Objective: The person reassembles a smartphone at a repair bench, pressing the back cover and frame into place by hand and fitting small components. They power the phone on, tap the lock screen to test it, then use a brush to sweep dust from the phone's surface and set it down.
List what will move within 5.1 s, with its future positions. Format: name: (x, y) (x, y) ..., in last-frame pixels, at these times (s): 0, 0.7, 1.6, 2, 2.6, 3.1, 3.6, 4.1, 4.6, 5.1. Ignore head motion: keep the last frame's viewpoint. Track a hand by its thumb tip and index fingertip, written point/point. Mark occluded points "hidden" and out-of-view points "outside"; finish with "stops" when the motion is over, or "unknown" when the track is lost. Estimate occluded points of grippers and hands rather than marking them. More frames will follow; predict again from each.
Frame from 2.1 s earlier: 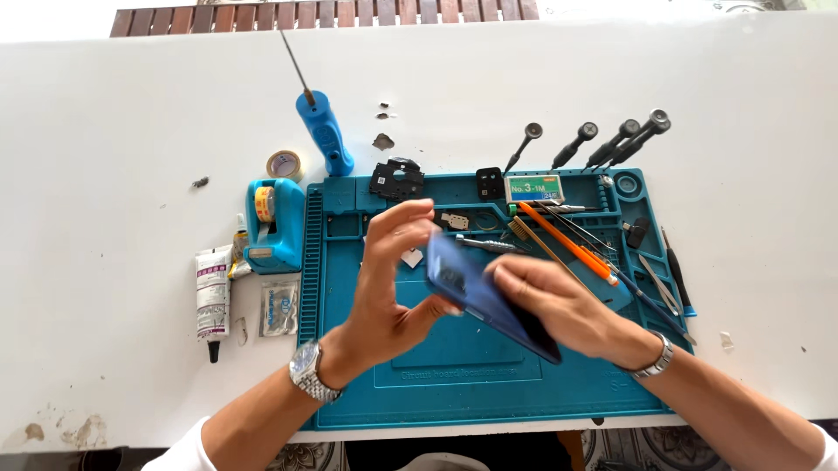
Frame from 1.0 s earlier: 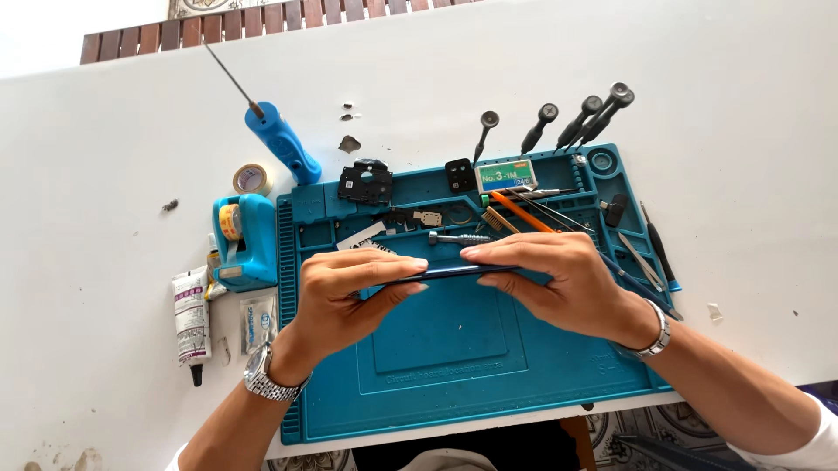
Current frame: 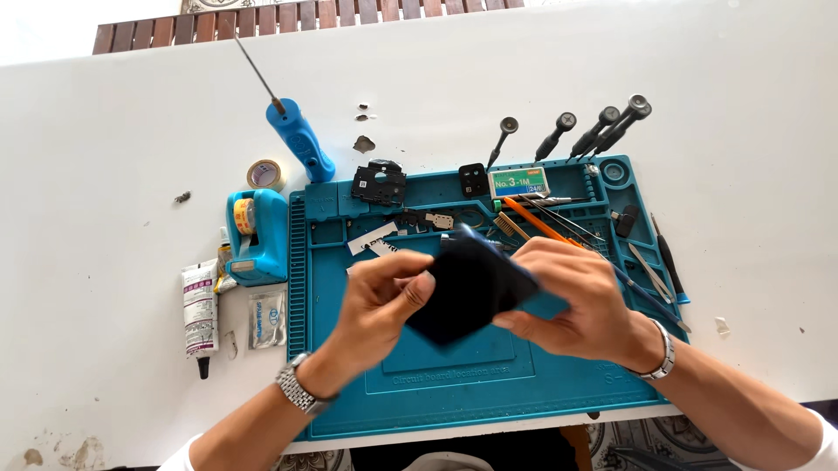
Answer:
dark blue smartphone: (471, 285) (458, 323) (462, 324) (482, 298) (494, 305) (494, 301) (432, 305) (420, 303) (415, 297) (415, 292)
left hand: (439, 285)/(448, 277) (444, 351)/(452, 291) (444, 311)/(449, 298) (439, 263)/(449, 281) (457, 288)/(479, 306) (468, 303)/(484, 307) (426, 294)/(474, 288) (368, 253)/(461, 271) (364, 249)/(450, 258) (359, 244)/(451, 253)
right hand: (498, 319)/(504, 293) (484, 350)/(523, 350) (479, 333)/(513, 336) (494, 347)/(502, 225) (493, 347)/(508, 216) (501, 335)/(502, 200) (494, 271)/(486, 213) (490, 275)/(476, 231) (487, 280)/(472, 236) (474, 338)/(451, 288)

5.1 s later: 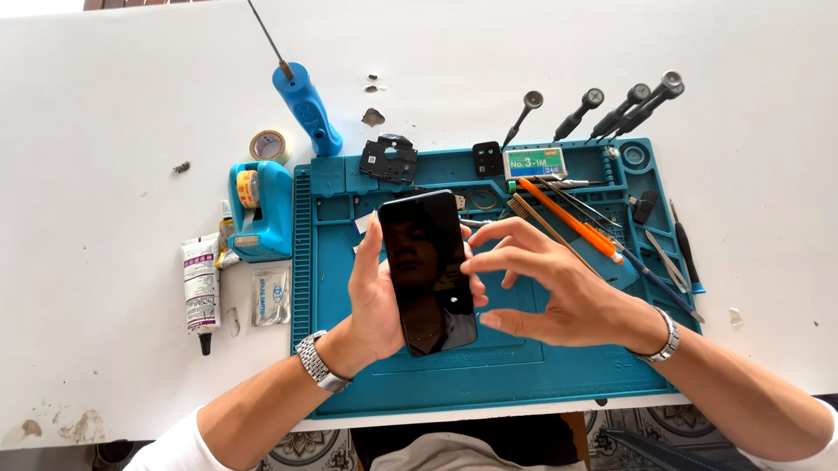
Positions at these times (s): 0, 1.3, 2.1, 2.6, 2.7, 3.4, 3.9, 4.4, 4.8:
left hand: (370, 221)/(465, 234) (382, 223)/(467, 235) (383, 222)/(468, 233) (381, 224)/(469, 241) (381, 225)/(469, 241) (383, 227)/(471, 245) (395, 231)/(469, 236) (380, 223)/(469, 237) (380, 225)/(469, 240)
right hand: (487, 323)/(466, 271) (486, 344)/(458, 278) (488, 347)/(460, 294) (487, 349)/(456, 280) (487, 349)/(457, 286) (492, 353)/(461, 270) (482, 366)/(446, 282) (490, 362)/(463, 279) (488, 362)/(462, 246)

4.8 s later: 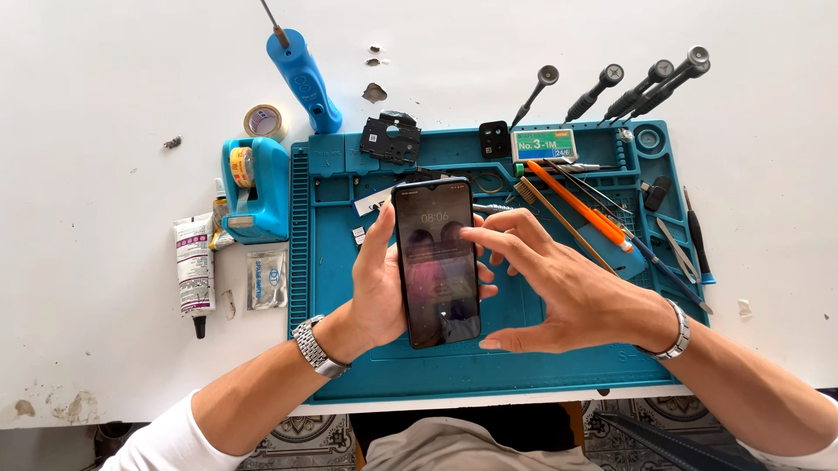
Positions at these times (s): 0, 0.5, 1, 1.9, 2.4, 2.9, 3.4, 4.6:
right hand: (490, 352)/(466, 233) (496, 359)/(467, 278) (498, 364)/(475, 305) (501, 368)/(475, 310) (502, 367)/(474, 309) (500, 356)/(471, 279) (490, 347)/(463, 270) (490, 316)/(485, 256)

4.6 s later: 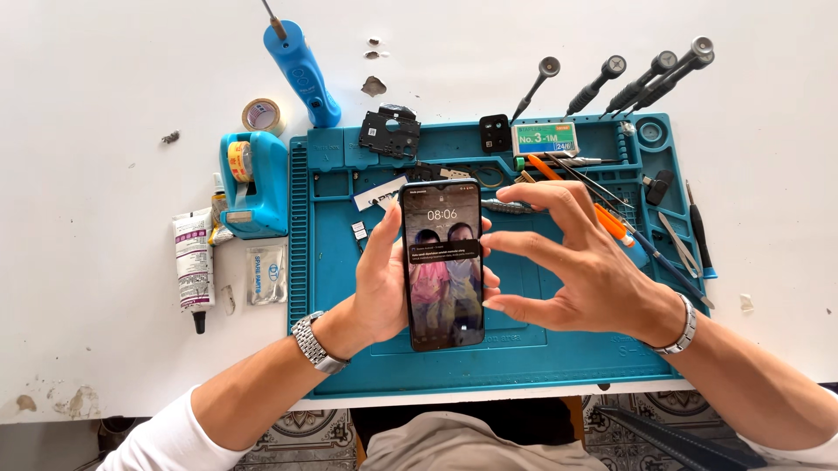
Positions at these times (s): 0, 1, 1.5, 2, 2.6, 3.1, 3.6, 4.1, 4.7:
dark blue smartphone: (444, 266) (430, 251) (431, 252) (430, 251) (431, 252) (429, 249) (432, 251) (425, 246) (433, 252)
left hand: (389, 204)/(480, 223) (363, 191)/(462, 202) (362, 190)/(463, 203) (362, 192)/(464, 204) (362, 191)/(462, 204) (358, 191)/(456, 198) (363, 194)/(459, 201) (353, 190)/(453, 196) (364, 196)/(460, 204)
right hand: (491, 310)/(487, 249) (497, 358)/(461, 272) (499, 360)/(460, 272) (506, 378)/(463, 314) (504, 373)/(461, 304) (506, 385)/(456, 326) (491, 335)/(461, 255) (496, 366)/(453, 307) (493, 351)/(455, 277)

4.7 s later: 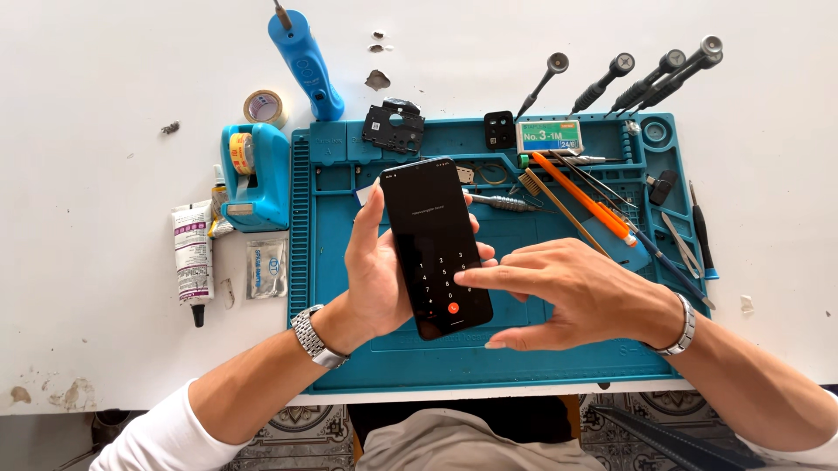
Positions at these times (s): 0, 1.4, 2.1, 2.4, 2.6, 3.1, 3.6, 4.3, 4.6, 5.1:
dark blue smartphone: (437, 249) (427, 259) (419, 253) stops
left hand: (369, 190)/(465, 200) (331, 189)/(465, 218) (337, 181)/(455, 208) (333, 180)/(451, 207) (330, 179)/(450, 203) (336, 178)/(449, 199) (333, 181)/(451, 214) (341, 178)/(454, 213) stops
right hand: (495, 349)/(458, 273) (505, 321)/(498, 216) (504, 320)/(491, 219) (504, 329)/(478, 243) (503, 332)/(476, 261) (506, 370)/(466, 316) (510, 368)/(465, 305) (508, 366)/(466, 297) stops

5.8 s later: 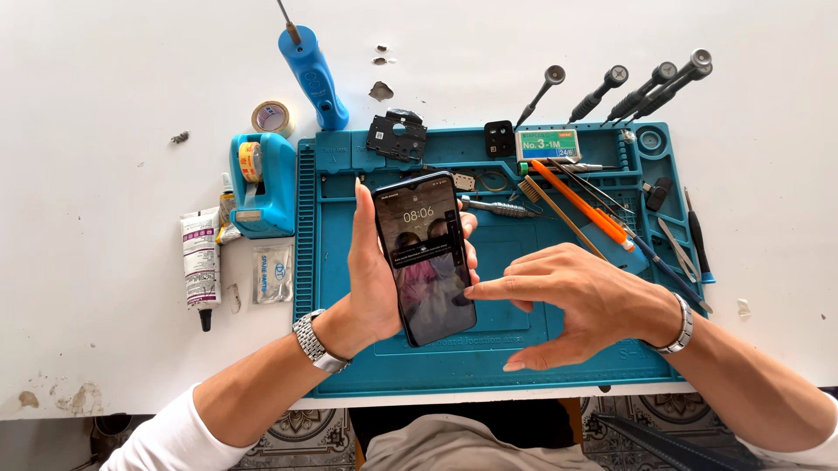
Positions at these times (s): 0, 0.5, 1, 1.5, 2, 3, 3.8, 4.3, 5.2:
dark blue smartphone: (424, 259) (424, 263) (429, 266) (432, 267) (434, 268) (433, 268) (432, 268) (474, 267) (530, 257)
left hand: (354, 187)/(458, 212) (353, 186)/(457, 210) (365, 185)/(466, 206) (367, 188)/(467, 209) (368, 190)/(469, 211) (370, 189)/(471, 213) (360, 198)/(473, 232) (445, 264)/(467, 219) (395, 240)/(337, 210)
right hand: (511, 367)/(467, 294) (511, 366)/(467, 294) (511, 367)/(467, 299) (505, 366)/(458, 283) (509, 367)/(461, 291) (509, 365)/(463, 287) (495, 342)/(481, 236) (476, 364)/(509, 199) (544, 315)/(499, 201)

